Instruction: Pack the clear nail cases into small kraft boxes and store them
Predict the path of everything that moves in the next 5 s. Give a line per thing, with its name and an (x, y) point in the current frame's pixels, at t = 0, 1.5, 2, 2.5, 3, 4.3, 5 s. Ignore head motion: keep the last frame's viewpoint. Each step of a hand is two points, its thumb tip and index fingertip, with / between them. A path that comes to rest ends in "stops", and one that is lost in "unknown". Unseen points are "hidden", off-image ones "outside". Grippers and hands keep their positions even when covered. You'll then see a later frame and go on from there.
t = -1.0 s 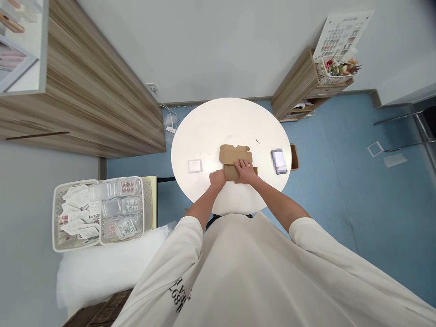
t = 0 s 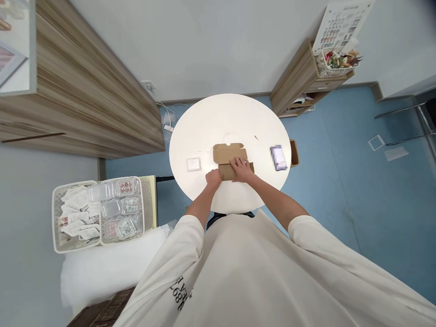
left hand: (220, 174)/(219, 177) (222, 183)/(225, 167) (222, 182)/(225, 167) (223, 182)/(224, 167) (222, 182)/(224, 168) (192, 167)/(186, 166) (195, 168)/(191, 168)
right hand: (232, 182)/(231, 161) (247, 176)/(248, 166) (243, 173)/(247, 160) (240, 171)/(243, 172) (242, 171)/(243, 172) (237, 180)/(239, 164) (237, 180)/(239, 164)

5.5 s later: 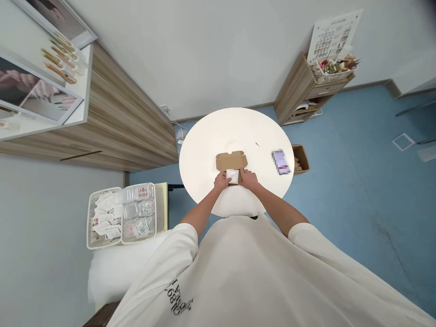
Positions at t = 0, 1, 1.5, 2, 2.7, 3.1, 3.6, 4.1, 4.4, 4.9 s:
small kraft cardboard box: (232, 166) (232, 169) (232, 169) (231, 169) (232, 181) (232, 181) (231, 181) (231, 175) stops
left hand: (230, 179)/(228, 177) (216, 166)/(215, 166) (220, 165)/(221, 167) (212, 159)/(218, 165) (222, 177)/(221, 176) (223, 192)/(225, 186) (224, 195)/(222, 182) (222, 179)/(220, 171) stops
right hand: (240, 184)/(241, 170) (245, 166)/(248, 162) (242, 161)/(242, 164) (249, 155)/(243, 162) (243, 174)/(241, 174) (246, 190)/(242, 185) (244, 193)/(241, 181) (244, 178)/(243, 170) stops

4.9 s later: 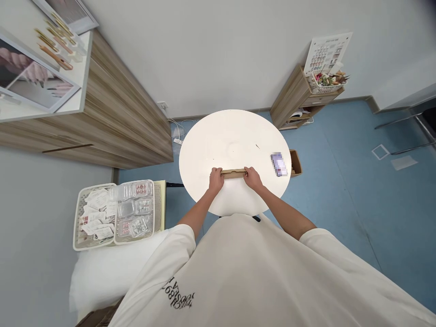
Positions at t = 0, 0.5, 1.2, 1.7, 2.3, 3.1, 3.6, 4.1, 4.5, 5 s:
small kraft cardboard box: (234, 174) (233, 173) (232, 173) (232, 175) (231, 173) (232, 174) (233, 179) (235, 178) (238, 174) (264, 167)
left hand: (222, 176)/(224, 170) (221, 175)/(223, 172) (221, 176)/(223, 172) (226, 183)/(225, 169) (221, 176)/(220, 170) (221, 181)/(222, 176) (221, 191)/(221, 185) (225, 190)/(226, 187) (235, 189)/(234, 181) (280, 181)/(277, 171)
right hand: (246, 175)/(243, 170) (246, 174)/(243, 169) (246, 174)/(243, 170) (243, 179)/(244, 167) (243, 174)/(244, 166) (246, 178)/(243, 174) (245, 187)/(244, 181) (241, 189)/(240, 186) (252, 186)/(252, 181) (297, 179)/(297, 173)

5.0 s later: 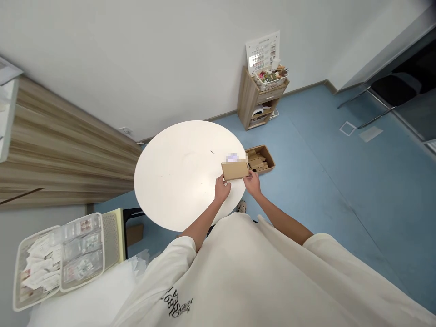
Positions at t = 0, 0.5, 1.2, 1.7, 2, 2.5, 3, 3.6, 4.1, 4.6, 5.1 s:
small kraft cardboard box: (235, 169) (260, 157) (260, 157) (260, 157) (260, 157) hidden hidden hidden hidden hidden hidden
clear plastic nail case: (83, 269) (83, 269) (83, 269) (83, 269) (83, 269) (83, 269) (83, 269) (80, 270) (94, 264) (101, 243) (148, 207)
left hand: (229, 184)/(226, 174) (258, 170)/(254, 157) (245, 177)/(244, 167) (218, 190)/(215, 180) (194, 209)/(190, 198) (163, 234)/(158, 224) (145, 251)/(140, 244) (86, 282)/(78, 271) (76, 289)/(68, 278) (87, 266)/(77, 257) (141, 224)/(136, 213)
right hand: (245, 178)/(247, 172) (273, 165)/(272, 159) (257, 170)/(253, 167) (229, 181)/(226, 178) (206, 199)/(203, 195) (173, 223)/(169, 221) (155, 234)/(151, 235) (101, 261)/(97, 260) (85, 272)/(81, 270) (99, 252)/(94, 249) (152, 212)/(148, 208)

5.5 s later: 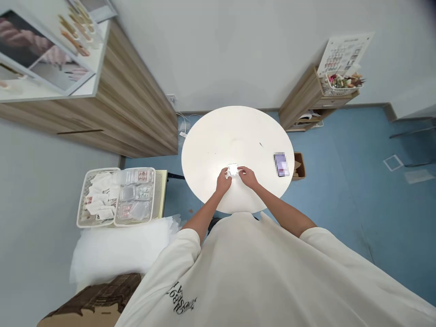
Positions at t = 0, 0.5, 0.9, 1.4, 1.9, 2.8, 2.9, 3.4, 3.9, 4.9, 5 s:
clear plastic nail case: (232, 170) (243, 165) stops
translucent bubble wrap sheet: hidden hidden hidden hidden hidden (113, 263) (113, 263) (115, 261) (143, 250) (228, 194) (229, 195)
left hand: (229, 179)/(229, 169) (244, 172)/(242, 164) (244, 171)/(242, 164) (231, 178)/(230, 170) (200, 214)/(202, 206) (154, 267)/(150, 251) (154, 268)/(149, 251) (151, 267)/(148, 251) (167, 251)/(167, 237) (230, 208)/(228, 198) (231, 208)/(228, 198)
right hand: (241, 173)/(237, 169) (251, 169)/(247, 165) (251, 169)/(247, 165) (243, 173)/(239, 169) (212, 207)/(207, 203) (162, 255)/(156, 252) (161, 255)/(156, 252) (152, 255)/(149, 251) (183, 230)/(179, 220) (260, 189)/(260, 181) (261, 189)/(262, 182)

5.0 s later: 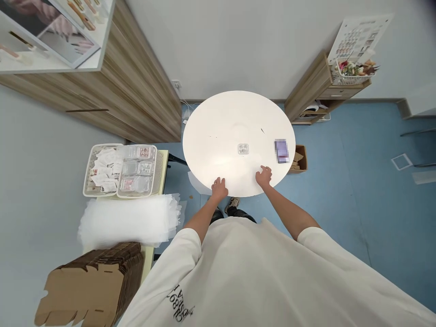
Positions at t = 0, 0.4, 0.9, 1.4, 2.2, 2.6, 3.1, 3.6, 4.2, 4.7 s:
clear plastic nail case: (243, 148) (243, 148) (243, 148) (243, 148) (242, 149) (246, 152) (237, 164) (234, 163) stops
translucent bubble wrap sheet: (227, 177) (226, 175) (223, 168) (226, 169) (231, 163) stops
left hand: (228, 189)/(226, 180) (225, 184)/(226, 173) (220, 168)/(225, 158) (220, 169)/(223, 161) (227, 163)/(228, 151) (230, 169)/(232, 157) (227, 163)/(230, 154) (227, 170)/(230, 160) (232, 167)/(232, 156) (229, 161)/(229, 156)
right hand: (259, 173)/(260, 166) (251, 178)/(249, 172) (248, 176)/(248, 172) (241, 173)/(237, 168) (245, 154)/(242, 148) (247, 157)/(247, 151) (239, 170)/(237, 163) (240, 171)/(238, 166) (242, 178)/(239, 175) (241, 171)/(241, 171)

